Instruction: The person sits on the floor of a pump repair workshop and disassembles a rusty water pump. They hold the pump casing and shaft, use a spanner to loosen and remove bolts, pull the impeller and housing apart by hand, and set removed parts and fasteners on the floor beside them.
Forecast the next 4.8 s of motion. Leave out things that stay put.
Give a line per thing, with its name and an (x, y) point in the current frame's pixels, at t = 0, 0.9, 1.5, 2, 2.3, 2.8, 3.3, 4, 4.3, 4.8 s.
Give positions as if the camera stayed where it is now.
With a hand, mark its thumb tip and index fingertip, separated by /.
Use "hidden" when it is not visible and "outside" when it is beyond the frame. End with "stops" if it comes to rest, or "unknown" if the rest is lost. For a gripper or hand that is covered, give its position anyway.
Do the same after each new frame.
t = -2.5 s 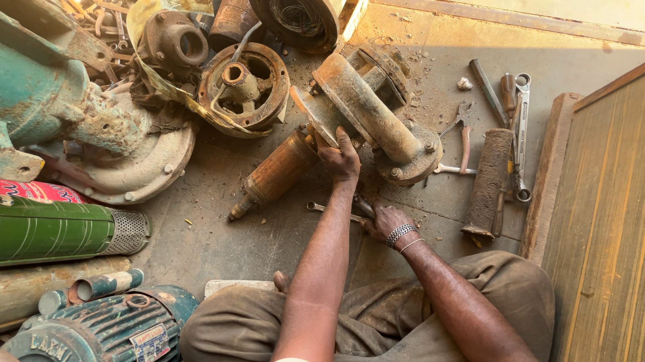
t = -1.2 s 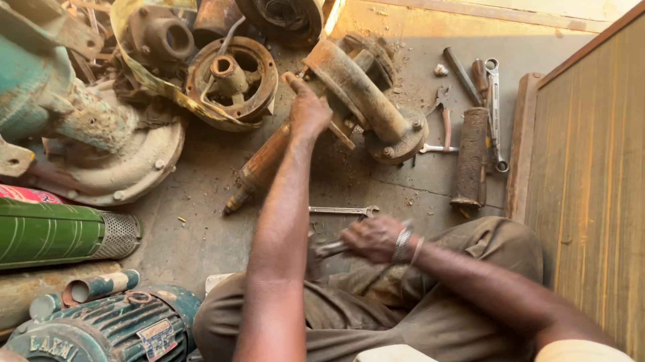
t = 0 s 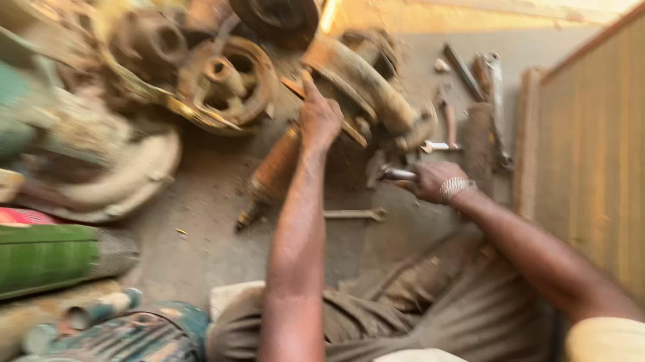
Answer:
rusty water pump assembly with rotor shaft: (353, 98) (345, 93) (348, 91) (348, 89) (349, 86) (345, 86) (341, 84) (335, 88) (331, 91) (338, 88)
hammer with steel handle: (395, 174) (360, 244) (387, 212) (393, 188) (370, 252) (387, 190) (411, 169) (426, 203) stops
left hand: (330, 99)/(303, 71) (332, 99)/(304, 73) (339, 95)/(306, 70) (343, 95)/(307, 68) (342, 89)/(304, 65) (339, 90)/(304, 68) (333, 91)/(298, 67) (308, 191)/(264, 151) (314, 195)/(277, 154) (304, 192)/(271, 150)
right hand: (389, 198)/(406, 191) (379, 237)/(385, 222) (393, 205)/(404, 199) (402, 189)/(426, 189) (397, 252)/(398, 238) (399, 202)/(419, 191) (414, 188)/(424, 179) (402, 140)/(422, 113) (403, 92)/(411, 78) (405, 108)/(417, 99)

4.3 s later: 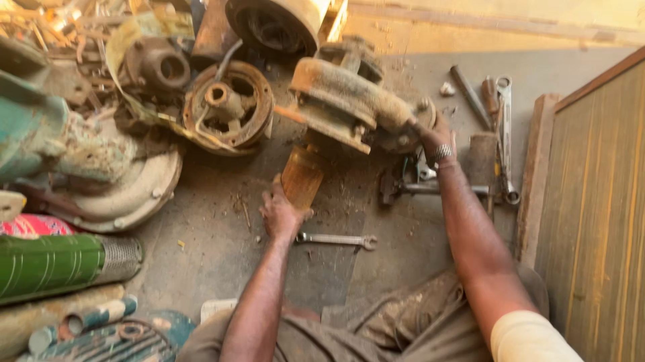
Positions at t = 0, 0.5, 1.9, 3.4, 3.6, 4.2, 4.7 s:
rusty water pump assembly with rotor shaft: (335, 111) (342, 108) (348, 154) (367, 149) (369, 149) (370, 146) (363, 147)
left hand: (312, 214)/(277, 173) (304, 210)/(274, 167) (345, 189)/(343, 181) (360, 190)/(356, 172) (361, 191)/(355, 172) (326, 145)/(309, 139) (320, 136)/(318, 123)
right hand: (407, 115)/(418, 99) (409, 132)/(423, 121) (424, 177)/(445, 177) (445, 175)/(447, 166) (446, 174)/(449, 166) (442, 173)/(446, 164) (435, 173)/(443, 163)

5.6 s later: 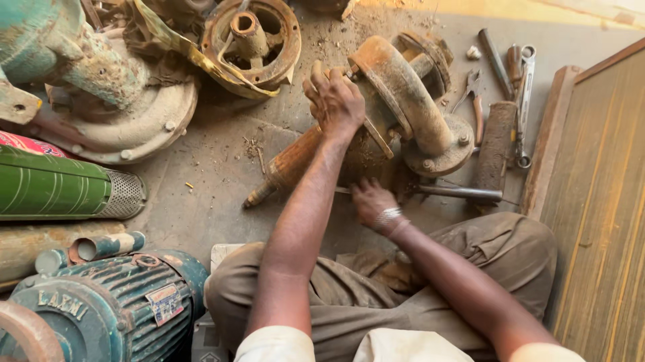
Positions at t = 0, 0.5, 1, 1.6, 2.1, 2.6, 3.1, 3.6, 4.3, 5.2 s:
silver combination spanner: (345, 190) (431, 162) (380, 87) (379, 85) (337, 17) (398, 80) (384, 88) (315, 20) (456, 52) (455, 52)
left hand: (346, 79)/(341, 75) (348, 71)/(355, 74) (343, 73)/(349, 76) (344, 76)/(342, 72) (343, 81)/(339, 75) (342, 77)/(347, 73) (345, 77)/(344, 69) (343, 80)/(330, 69) (367, 84)/(352, 76) (360, 86)/(345, 74)
right hand: (361, 202)/(354, 185) (400, 178)/(396, 171) (380, 84)/(379, 84) (374, 83)/(375, 85) (348, 38)/(354, 49) (387, 70)/(386, 75) (376, 81)/(377, 84) (321, 25)/(321, 26) (457, 42)/(451, 44) (451, 43)/(444, 47)

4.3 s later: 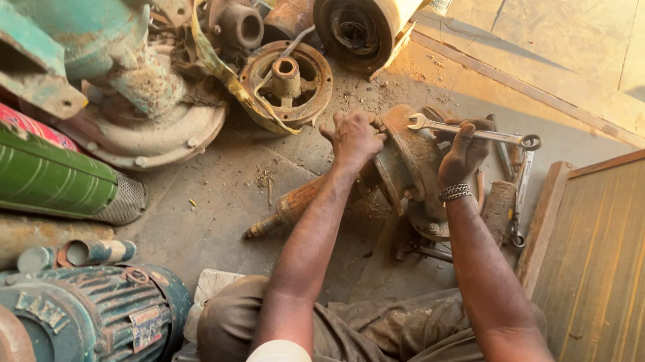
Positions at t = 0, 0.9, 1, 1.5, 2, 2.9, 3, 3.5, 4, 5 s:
rusty water pump assembly with rotor shaft: (401, 166) (402, 164) (403, 165) (399, 164) (394, 161) (397, 162) (397, 162) (399, 161) (396, 157) (389, 154)
silver combination spanner: (474, 133) (476, 132) (477, 132) (477, 132) (476, 132) (484, 132) (500, 158) (355, 261) (359, 266) (359, 266)
left hand: (384, 141)/(371, 131) (377, 141)/(365, 128) (375, 127)/(366, 123) (373, 138)/(367, 126) (362, 115)/(367, 122) (361, 109)/(359, 102) (360, 111)/(357, 104) (365, 117)/(363, 117) (362, 120)/(361, 119) (350, 123)/(328, 102)
right hand: (473, 124)/(466, 123) (469, 124)/(461, 125) (468, 125)/(460, 126) (465, 125)/(458, 126) (467, 124)/(458, 124) (478, 124)/(466, 124) (472, 148)/(457, 152) (370, 260)/(365, 244) (425, 258)/(425, 246) (462, 211)/(479, 198)

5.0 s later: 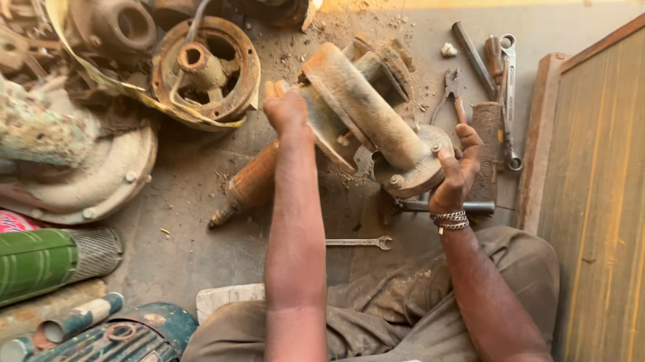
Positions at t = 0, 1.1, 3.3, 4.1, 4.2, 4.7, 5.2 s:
rusty water pump assembly with rotor shaft: (348, 113) (332, 109) (339, 102) (332, 84) (335, 80) (323, 82) (341, 113)
left hand: (296, 92)/(264, 76) (316, 124)/(318, 128) (314, 112)/(323, 129) (316, 93)/(321, 104) (318, 90)/(326, 109) (312, 105)/(322, 110) (309, 122)/(316, 126)
right hand: (444, 151)/(460, 129) (438, 154)/(416, 136) unknown

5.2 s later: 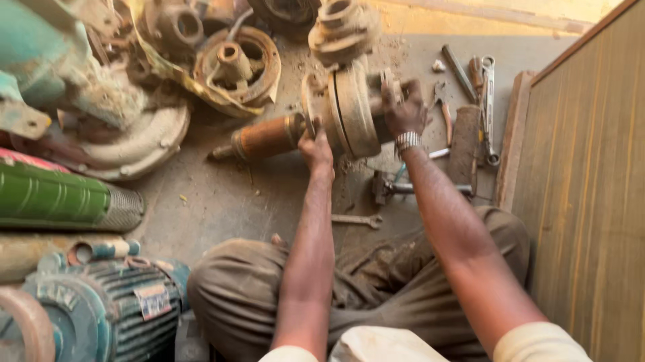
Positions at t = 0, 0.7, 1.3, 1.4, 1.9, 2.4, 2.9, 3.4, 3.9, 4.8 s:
rusty water pump assembly with rotor shaft: (345, 111) (342, 92) (341, 94) (342, 92) (343, 94) stops
hammer with steel handle: (405, 188) (405, 188) (406, 191) (406, 191) (378, 167) (379, 147) (396, 126) (397, 125) (400, 131) (396, 140)
left hand: (317, 116)/(323, 123) (315, 89)/(319, 105) (312, 87)/(308, 96) (312, 86)/(308, 96) (313, 86)/(303, 96) (315, 85)/(313, 98) (318, 87)/(314, 97) (315, 85)/(311, 93) (312, 84)/(306, 90) (313, 88)/(306, 95)
right hand: (383, 84)/(402, 85) (378, 45)/(394, 57) (403, 201)/(406, 189) (400, 193)/(404, 191) (379, 182)/(383, 167) (382, 155)/(398, 149) (400, 138)/(414, 142) (397, 132)/(414, 135) (392, 137)/(406, 137) (396, 136)/(408, 138)

